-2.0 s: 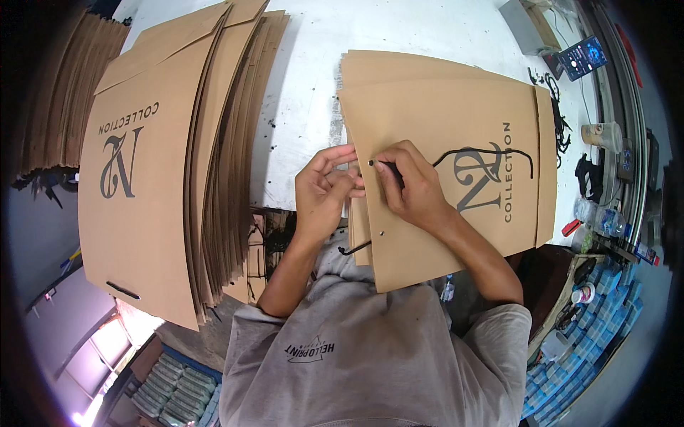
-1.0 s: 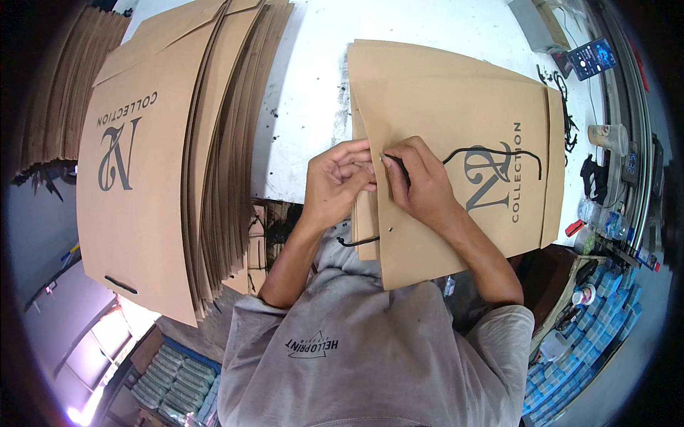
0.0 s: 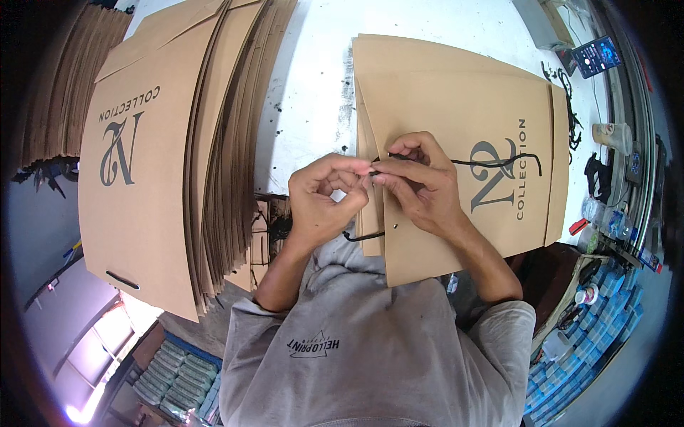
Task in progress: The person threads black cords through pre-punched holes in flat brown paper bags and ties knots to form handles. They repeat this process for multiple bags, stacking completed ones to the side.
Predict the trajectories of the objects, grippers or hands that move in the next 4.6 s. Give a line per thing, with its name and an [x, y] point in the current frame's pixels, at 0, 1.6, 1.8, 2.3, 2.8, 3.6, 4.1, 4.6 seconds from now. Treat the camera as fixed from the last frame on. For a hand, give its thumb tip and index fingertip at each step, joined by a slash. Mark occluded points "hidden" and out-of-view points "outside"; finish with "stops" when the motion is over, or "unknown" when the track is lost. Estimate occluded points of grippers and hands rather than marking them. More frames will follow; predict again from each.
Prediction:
brown paper bag with logo: [466, 171] [472, 176] [474, 171] [466, 165] [473, 155] [490, 156] stops
black cord: [457, 162] [446, 149] [446, 135] [432, 131] [452, 125] [426, 156] [424, 144] [425, 147]
left hand: [365, 175]/[365, 152] [358, 168]/[361, 162] [326, 171]/[332, 169] [378, 198]/[371, 198] [376, 198]/[381, 166] [356, 196]/[355, 189] [348, 159]/[341, 160] [365, 177]/[349, 160]
right hand: [380, 177]/[378, 166] [378, 171]/[374, 162] [368, 162]/[371, 150] [491, 189]/[494, 193] [410, 205]/[411, 199] [399, 207]/[404, 191] [408, 178]/[414, 162] [384, 198]/[391, 168]

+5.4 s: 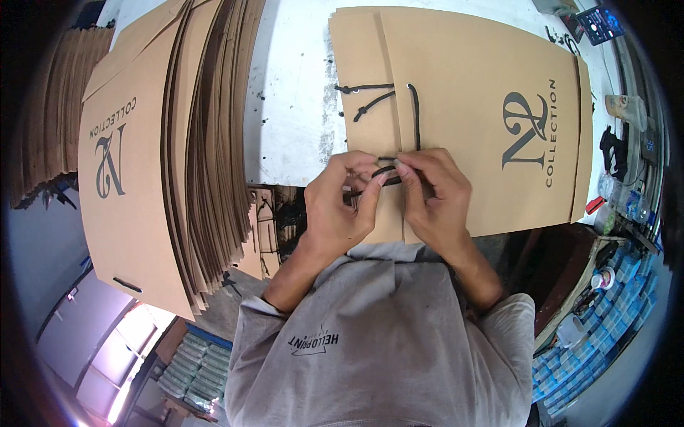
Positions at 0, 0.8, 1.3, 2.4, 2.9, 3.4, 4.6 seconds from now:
brown paper bag with logo: [494, 128] [488, 130] [466, 131] [129, 180] stops
brown paper bag with logo: hidden hidden hidden [456, 117] [456, 117] [465, 121] [467, 126]
black cord: [417, 126] [407, 125] [370, 129] [127, 287] stops
black cord: hidden hidden hidden hidden [455, 75] [485, 75] [467, 130]
left hand: [376, 176]/[372, 162] [362, 219]/[365, 219] [330, 145]/[327, 143] [146, 345]/[154, 341] [333, 149]/[321, 139] [361, 106]/[347, 90] [350, 133]/[350, 108]
right hand: [405, 173]/[402, 160] [385, 182]/[388, 166] [479, 154]/[509, 118] [594, 95]/[596, 99] [506, 148]/[507, 142] [450, 39]/[457, 30] [370, 128]/[362, 112]

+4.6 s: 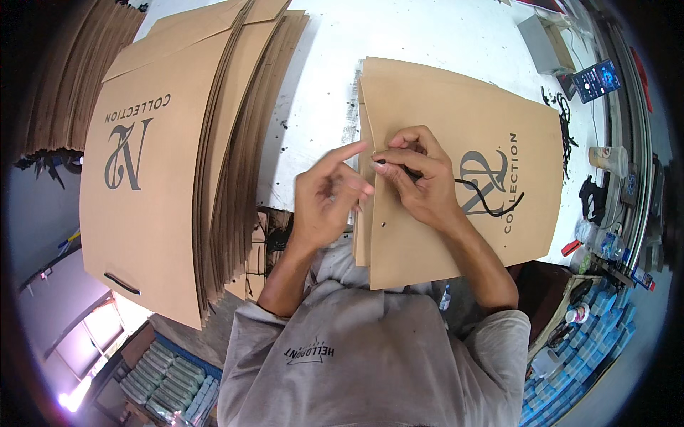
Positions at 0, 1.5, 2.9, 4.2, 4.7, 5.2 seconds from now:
brown paper bag with logo: [460, 176] [460, 185] [468, 175] [481, 174] stops
black cord: [462, 181] [423, 123] [431, 157] [421, 165] [419, 166] [413, 158]
left hand: [364, 174]/[365, 151] [330, 168]/[324, 154] [383, 227]/[385, 191] [382, 211]/[377, 199] [394, 214]/[399, 205] [341, 245]/[335, 234]
right hand: [380, 171]/[376, 156] [381, 177]/[385, 163] [406, 225]/[407, 225] [402, 210]/[400, 200] [404, 211]/[399, 208] [371, 215]/[371, 204]

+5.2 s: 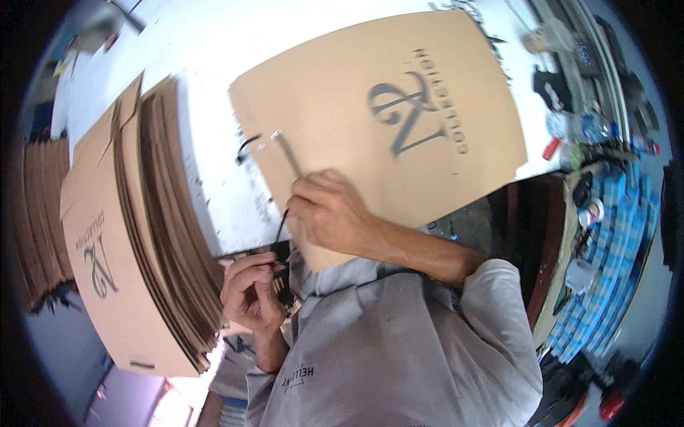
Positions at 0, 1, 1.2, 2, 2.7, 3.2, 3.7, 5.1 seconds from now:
brown paper bag with logo: [379, 133] [334, 106] [373, 146] [359, 144] [352, 156] [346, 151] [346, 151] [349, 142]
black cord: [291, 160] [292, 260] [294, 284] [285, 264] stops
black cord: hidden hidden [436, 70] [374, 146] [350, 145] [336, 137] [343, 144] [324, 130]
left hand: [276, 267]/[266, 260] [116, 152]/[118, 135] [224, 107]/[211, 100] [280, 179]/[271, 159] [264, 201]/[252, 179] [282, 191]/[268, 170] [273, 187]/[262, 171] [307, 216]/[288, 181]
right hand: [302, 223]/[297, 214] [594, 49]/[585, 49] [440, 78]/[439, 65] [285, 164]/[287, 160] [285, 186]/[276, 174] [280, 187]/[278, 184] [281, 175]/[277, 177] [338, 209]/[336, 203]

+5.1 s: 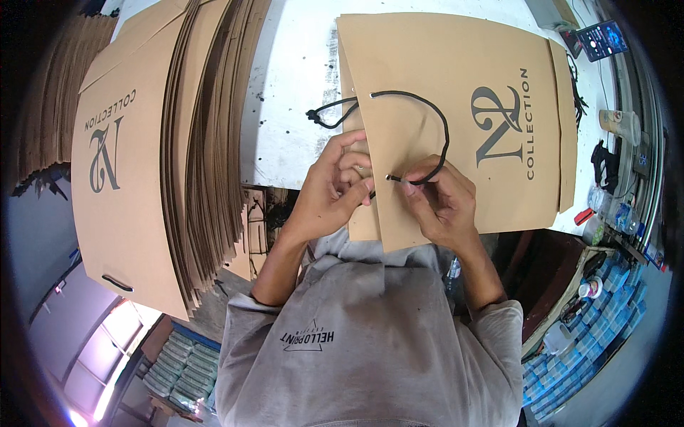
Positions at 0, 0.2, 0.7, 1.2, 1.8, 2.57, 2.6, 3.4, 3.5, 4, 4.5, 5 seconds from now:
brown paper bag with logo: [465, 128] [468, 129] [477, 125] [477, 125] [477, 125] [465, 127] [463, 130] [146, 177] [82, 188] [126, 187] stops
brown paper bag with logo: hidden hidden hidden hidden hidden hidden hidden [463, 151] [463, 151] [463, 151] [463, 151] [464, 130]
black cord: [430, 104] [430, 107] [398, 129] [396, 122] [387, 123] [376, 124] [372, 130] [133, 339] [111, 340] [117, 292] stops
black cord: hidden hidden hidden hidden hidden hidden hidden hidden hidden hidden [508, 136] [487, 139]
left hand: [368, 178]/[363, 134] [375, 185]/[369, 134] [324, 178]/[307, 152] [373, 183]/[362, 163] [377, 179]/[380, 171] [298, 203]/[301, 198] [298, 195]/[300, 192] [126, 345]/[118, 330] [110, 347]/[105, 336] [143, 359]/[143, 352] [342, 104]/[325, 89] [360, 114]/[352, 93]
right hand: [407, 184]/[410, 178] [404, 184]/[405, 177] [408, 176]/[416, 154] [389, 177]/[388, 164] [399, 172]/[394, 168] [366, 192]/[366, 175] [370, 195]/[370, 175] [580, 131]/[589, 133] [567, 121]/[574, 123] [608, 131]/[599, 124] [435, 138]/[433, 131] [396, 105]/[398, 99]

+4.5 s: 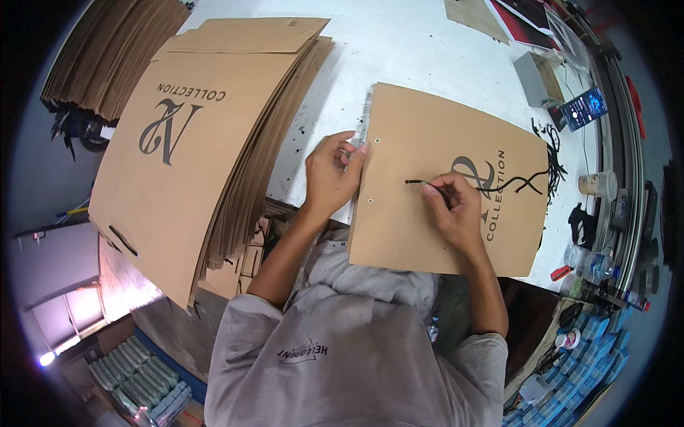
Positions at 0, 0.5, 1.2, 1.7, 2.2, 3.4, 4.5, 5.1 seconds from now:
black cord: [486, 190] [469, 189] [464, 190] [465, 195] [463, 199] [460, 199] [454, 209] [455, 202]
left hand: [363, 152]/[353, 139] [375, 164]/[372, 146] [379, 161]/[385, 145] [383, 163]/[386, 145] [380, 173]/[382, 154] [377, 170]/[379, 157] [354, 183]/[353, 176] [354, 155]/[382, 171]
right hand: [429, 189]/[428, 183] [404, 158]/[406, 155] [397, 158]/[400, 154] [402, 161]/[401, 159] [400, 168]/[401, 166] [395, 173]/[398, 169] [370, 189]/[371, 170] [384, 194]/[379, 179]

